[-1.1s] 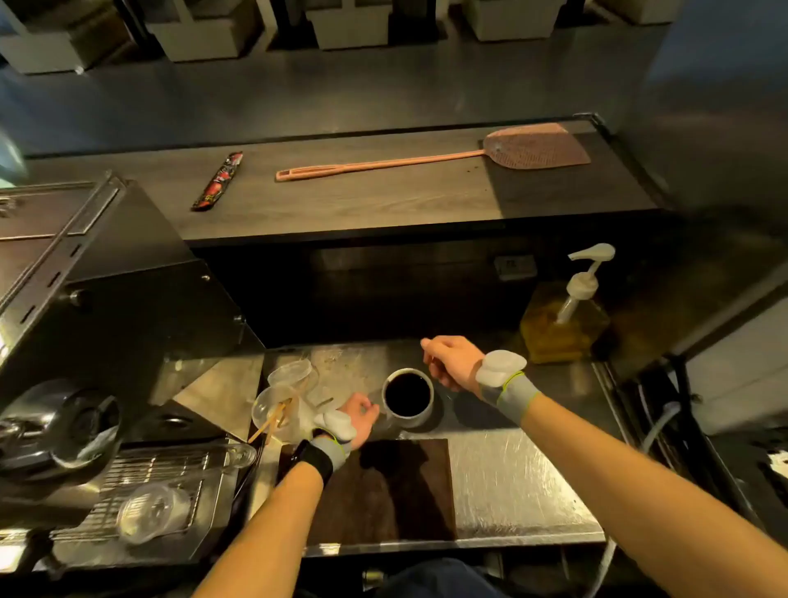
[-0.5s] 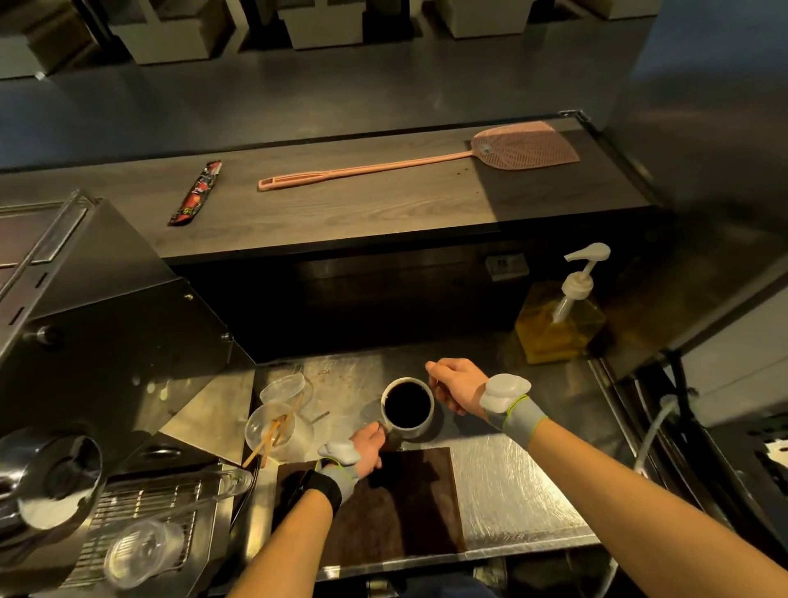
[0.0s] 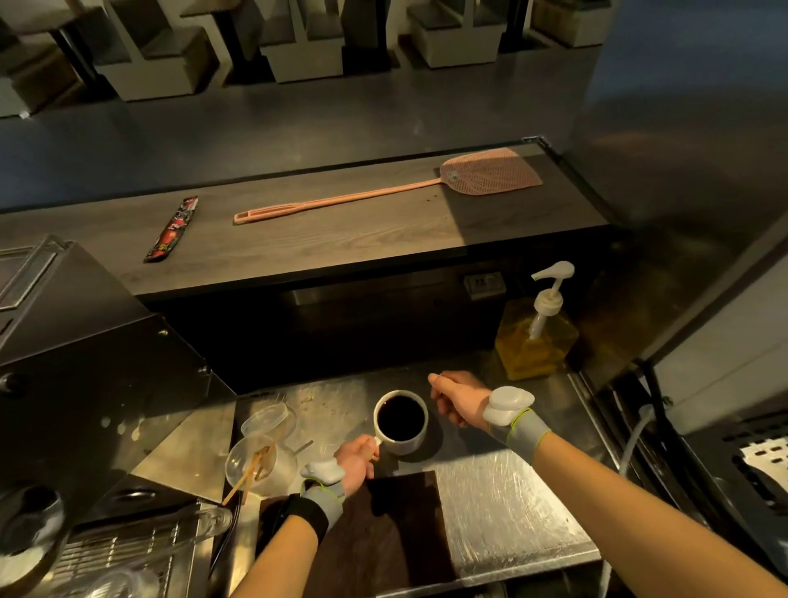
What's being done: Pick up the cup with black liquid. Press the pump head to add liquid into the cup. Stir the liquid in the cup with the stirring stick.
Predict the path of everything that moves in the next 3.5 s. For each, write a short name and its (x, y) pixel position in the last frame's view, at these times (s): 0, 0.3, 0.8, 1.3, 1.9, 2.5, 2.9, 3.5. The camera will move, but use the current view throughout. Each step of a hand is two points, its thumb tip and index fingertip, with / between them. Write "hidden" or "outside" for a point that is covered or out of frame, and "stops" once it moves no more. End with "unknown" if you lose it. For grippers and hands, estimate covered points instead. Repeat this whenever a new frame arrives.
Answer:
white mug of black liquid: (401, 422) (445, 383) (505, 317) (513, 307) (524, 305) (493, 327) (421, 371) (343, 442)
left hand: (370, 438)/(379, 454) (409, 397)/(418, 415) (465, 323)/(478, 342) (479, 311)/(476, 315) (488, 311)/(489, 319) (452, 336)/(464, 352) (387, 396)/(405, 407) (317, 477)/(333, 483)
right hand: (430, 373)/(435, 398) (492, 319)/(494, 339) (558, 285)/(561, 256) (557, 298)/(563, 251) (553, 307)/(560, 260) (541, 319)/(533, 281) (471, 341)/(460, 322) (353, 393)/(346, 386)

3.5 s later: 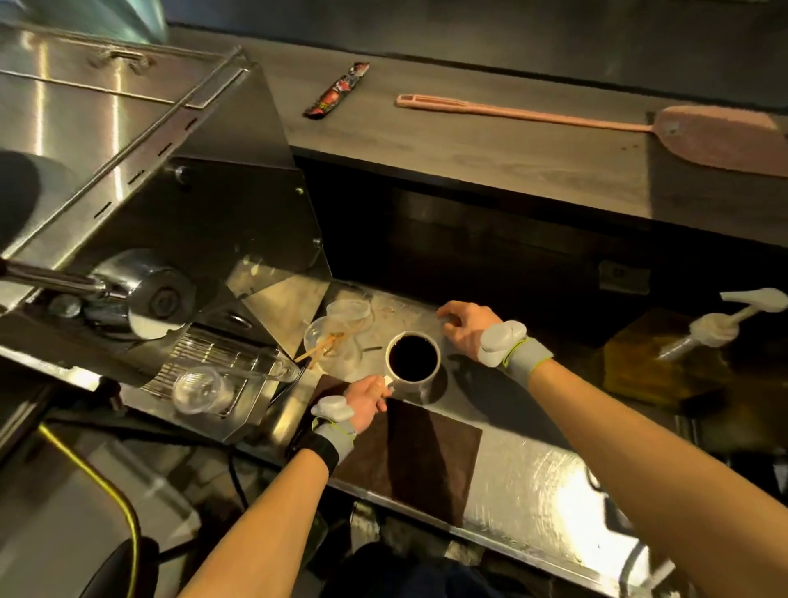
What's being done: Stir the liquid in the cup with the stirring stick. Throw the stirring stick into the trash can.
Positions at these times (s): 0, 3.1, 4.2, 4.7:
white mug of black liquid: (412, 363) (383, 369) stops
thin wooden stirring stick: hidden (389, 350) (387, 352) (365, 380)
left hand: (376, 381)/(389, 392) (355, 395)/(360, 402) (349, 395)/(343, 387) (313, 420)/(326, 434)
right hand: (442, 324)/(436, 315) (405, 344)/(409, 341) (399, 344)/(412, 350) (373, 366)/(394, 366)

